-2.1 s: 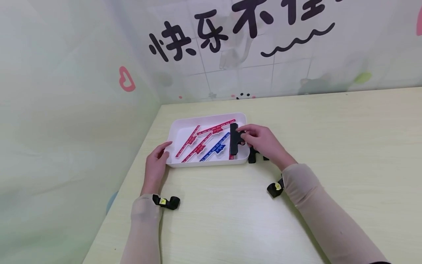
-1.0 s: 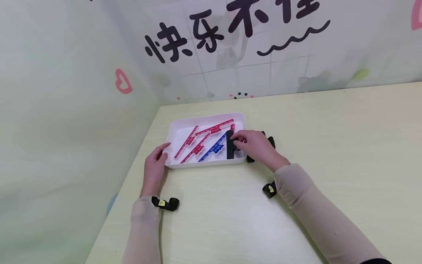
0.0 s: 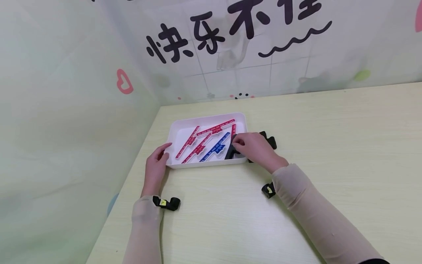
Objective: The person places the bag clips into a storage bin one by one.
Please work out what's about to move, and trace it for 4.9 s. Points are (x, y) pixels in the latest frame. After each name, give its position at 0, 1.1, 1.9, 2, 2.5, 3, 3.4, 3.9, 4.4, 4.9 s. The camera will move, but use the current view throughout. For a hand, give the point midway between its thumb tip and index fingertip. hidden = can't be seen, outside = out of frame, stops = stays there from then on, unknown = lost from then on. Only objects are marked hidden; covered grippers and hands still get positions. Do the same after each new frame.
black bag clip: (269, 142) (269, 142) (269, 142) (269, 142) (269, 142) (259, 154) (261, 152) (261, 143) (259, 136) (261, 132)
right hand: (227, 145) (244, 132) (263, 135) (264, 136) (263, 140) (260, 145) (261, 143) (263, 134) (260, 127) (261, 124)

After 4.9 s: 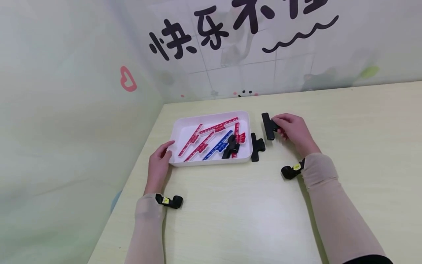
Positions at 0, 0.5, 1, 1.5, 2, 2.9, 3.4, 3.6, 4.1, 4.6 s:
black bag clip: (269, 126) (262, 119) (241, 126) (234, 129) stops
right hand: (266, 119) (260, 112) (240, 121) (231, 128) (230, 131) (234, 127) (246, 125) (251, 128) (254, 135) (253, 139)

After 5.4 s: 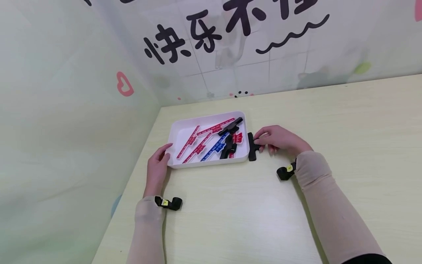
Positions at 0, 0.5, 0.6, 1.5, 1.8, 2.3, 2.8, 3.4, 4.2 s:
black bag clip: (253, 146) (253, 146) (254, 146) (259, 145) (261, 144) (259, 138) (248, 132) (228, 138) (217, 146)
right hand: (248, 140) (250, 140) (250, 139) (255, 137) (257, 136) (256, 130) (247, 124) (228, 130) (213, 141)

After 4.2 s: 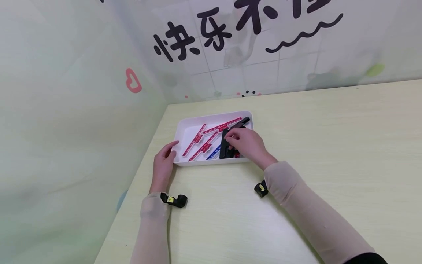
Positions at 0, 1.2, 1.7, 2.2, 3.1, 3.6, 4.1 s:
black bag clip: (225, 144) (222, 147) (220, 147) (218, 146) stops

